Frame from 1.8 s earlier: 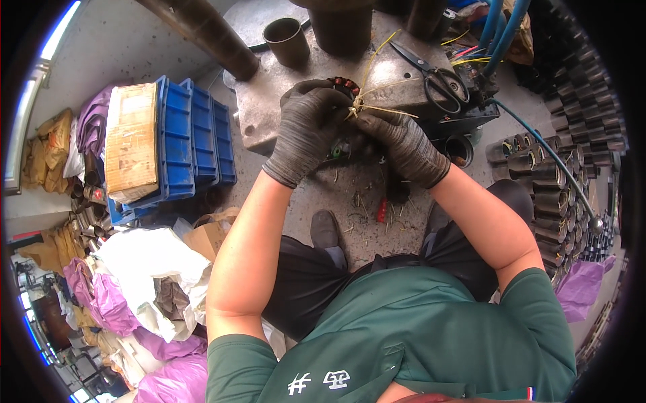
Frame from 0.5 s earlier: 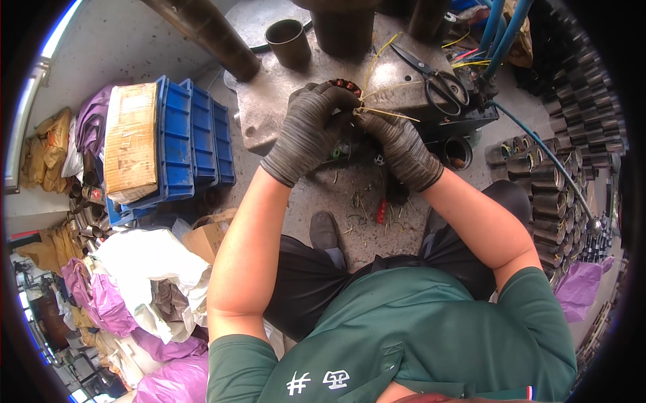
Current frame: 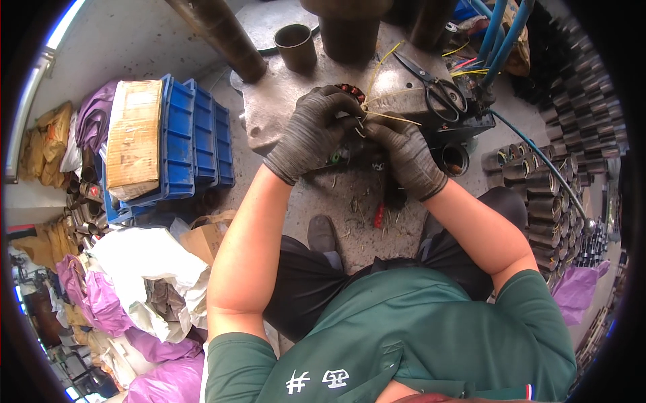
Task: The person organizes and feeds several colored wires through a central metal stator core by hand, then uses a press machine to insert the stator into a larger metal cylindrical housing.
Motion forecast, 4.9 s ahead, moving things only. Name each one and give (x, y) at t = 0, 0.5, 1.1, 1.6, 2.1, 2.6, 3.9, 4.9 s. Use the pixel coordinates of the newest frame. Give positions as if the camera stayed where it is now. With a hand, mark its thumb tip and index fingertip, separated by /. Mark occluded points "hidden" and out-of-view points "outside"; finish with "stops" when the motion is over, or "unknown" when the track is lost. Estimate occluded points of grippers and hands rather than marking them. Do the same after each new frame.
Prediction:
wound stator core with colored wires: (348, 100) (348, 99) (348, 100) (350, 100) (344, 102) (346, 102) (341, 95) (374, 159)
black-handled scissors: (431, 84) (431, 84) (431, 84) (431, 84) (431, 84) (431, 84) (427, 80) (477, 129)
left hand: (353, 124)/(358, 112) (362, 129)/(364, 119) (352, 120)/(355, 109) (358, 125)/(359, 113) (358, 126)/(350, 106) (356, 131)/(350, 115) (355, 110)/(354, 101) (385, 190)/(376, 153)
right hand: (370, 126)/(362, 126) (373, 127)/(370, 119) (371, 126)/(371, 133) (366, 123)/(365, 131) (378, 121)/(366, 128) (380, 112)/(371, 125) (432, 85)/(427, 76) (477, 160)/(472, 108)

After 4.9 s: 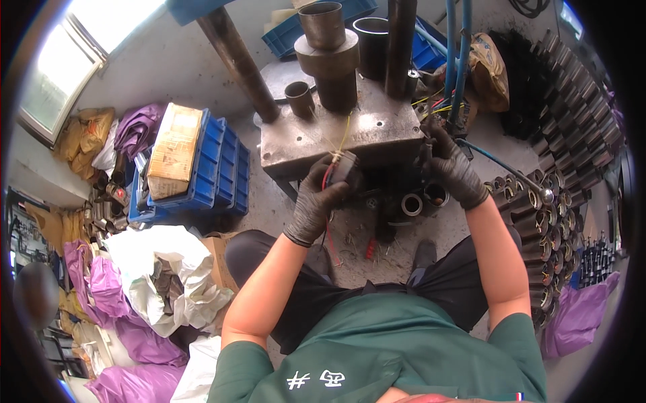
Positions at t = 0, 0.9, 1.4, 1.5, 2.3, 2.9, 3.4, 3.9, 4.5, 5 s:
wound stator core with colored wires: (341, 168) (361, 202) (361, 204) (360, 203) (360, 206) (361, 206) (364, 204) (353, 207) (379, 203) (398, 174)
black-handled scissors: (426, 144) (396, 226) (396, 225) (397, 226) (400, 218) (403, 212) (419, 213) (417, 208) (446, 189) hidden
left hand: (348, 188)/(345, 166) (366, 217)/(362, 200) (362, 217)/(363, 202) (361, 216)/(362, 202) (360, 221)/(364, 204) (363, 222)/(364, 206) (368, 223)/(360, 209) (356, 225)/(351, 215) (377, 224)/(375, 212) (363, 199)/(371, 178)
right hand: (424, 165)/(419, 128) (387, 238)/(390, 227) (386, 233)/(385, 227) (386, 235)/(384, 228) (389, 230)/(389, 224) (392, 223)/(393, 220) (416, 220)/(426, 218) (418, 215)/(423, 209) (431, 198)/(438, 197) (423, 160)/(395, 158)

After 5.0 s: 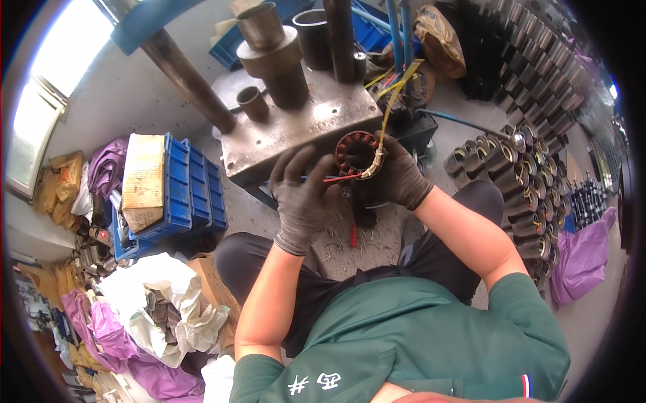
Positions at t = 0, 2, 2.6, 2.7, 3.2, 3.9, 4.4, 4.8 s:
wound stator core with colored wires: (359, 155) (351, 173) (348, 175) (349, 177) (348, 179) (345, 174) (354, 182) (348, 195)
left hand: (330, 188)/(332, 165) (345, 175)/(342, 151) (330, 178)/(328, 166) (329, 177)/(331, 163) (339, 177)/(330, 147) (341, 171)/(337, 164) (356, 204)/(335, 165) (354, 219)/(358, 173)
right hand: (382, 137)/(353, 141) (359, 157)/(353, 151) (358, 159)/(348, 159) (357, 164)/(342, 160) (356, 175)/(343, 160) (348, 174)/(345, 153) (345, 179)/(346, 170) (350, 202)/(344, 196)

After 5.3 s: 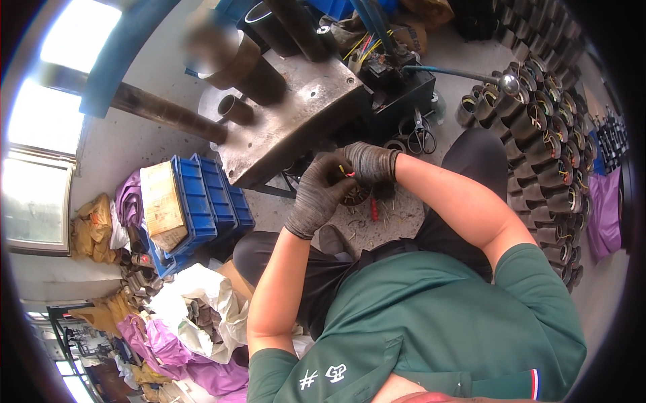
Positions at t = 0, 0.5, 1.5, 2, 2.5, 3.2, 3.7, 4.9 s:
wound stator core with colored wires: (351, 184) (347, 178) (337, 163) (314, 148) (292, 98) (183, 26) (185, 26) (179, 39)
left hand: (354, 186)/(349, 164) (335, 172)/(332, 168) (331, 167)/(335, 159) (341, 171)/(284, 133) (324, 132)/(279, 90) (200, 29)/(185, 30) (202, 38)/(191, 31) (300, 265)/(291, 264)
right hand: (350, 185)/(331, 170) (339, 170)/(334, 165) (335, 148)/(330, 149) (325, 127)/(317, 129) (346, 86)/(316, 90) (300, 172)/(295, 161) (305, 181)/(300, 170) (486, 52)/(474, 42)

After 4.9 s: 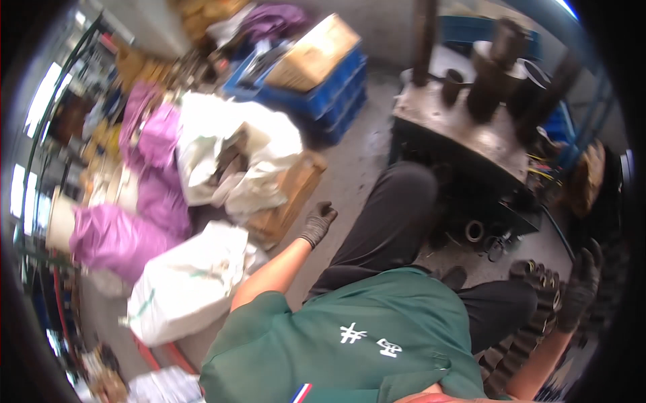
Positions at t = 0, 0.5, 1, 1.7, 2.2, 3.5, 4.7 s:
shiny metal cylindrical housing: hidden hidden hidden hidden hidden (279, 243) (414, 142)
blue wrapping sheet: hidden hidden hidden hidden hidden (271, 245) (271, 126)
white woven sack with green stripe: (192, 282) (186, 284) (192, 281) (209, 258) (217, 250) (196, 271) (196, 271)
left hand: (335, 212)/(328, 203) (246, 246)/(242, 242) (220, 246)/(217, 239) (235, 235)/(226, 225) (236, 222)/(231, 213) (256, 255)/(259, 258) (250, 150)/(256, 145)

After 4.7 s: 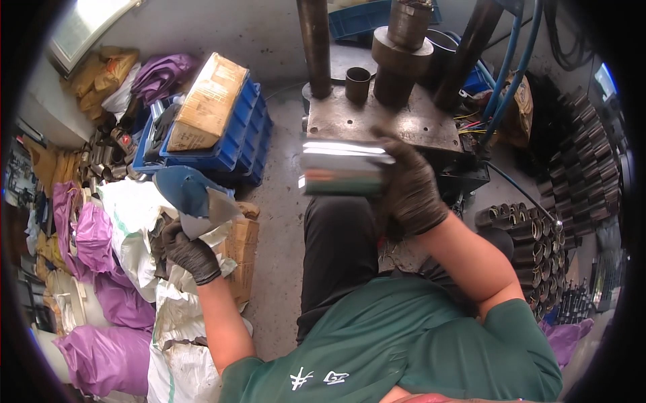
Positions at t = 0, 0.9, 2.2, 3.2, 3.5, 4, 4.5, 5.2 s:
shiny metal cylindrical housing: (345, 168) (477, 165) (496, 176) (496, 177) (494, 177) (494, 177) (493, 172) (479, 174)
blue wrapping sheet: (192, 197) (365, 110) (431, 119) (392, 105) (363, 101) (433, 118) (389, 109) (323, 101)
left hand: (182, 231)/(185, 224) (353, 126)/(355, 110) (434, 118)/(431, 112) (395, 108)/(395, 102) (368, 106)/(365, 103) (434, 130)/(436, 124) (450, 156)/(448, 150) (322, 105)/(324, 101)
right hand: (389, 143)/(375, 131) (503, 169)/(499, 157) (521, 185)/(515, 172) (519, 186)/(516, 172) (519, 186)/(515, 173) (519, 187)/(515, 173) (520, 181)/(515, 167) (505, 180)/(502, 166)

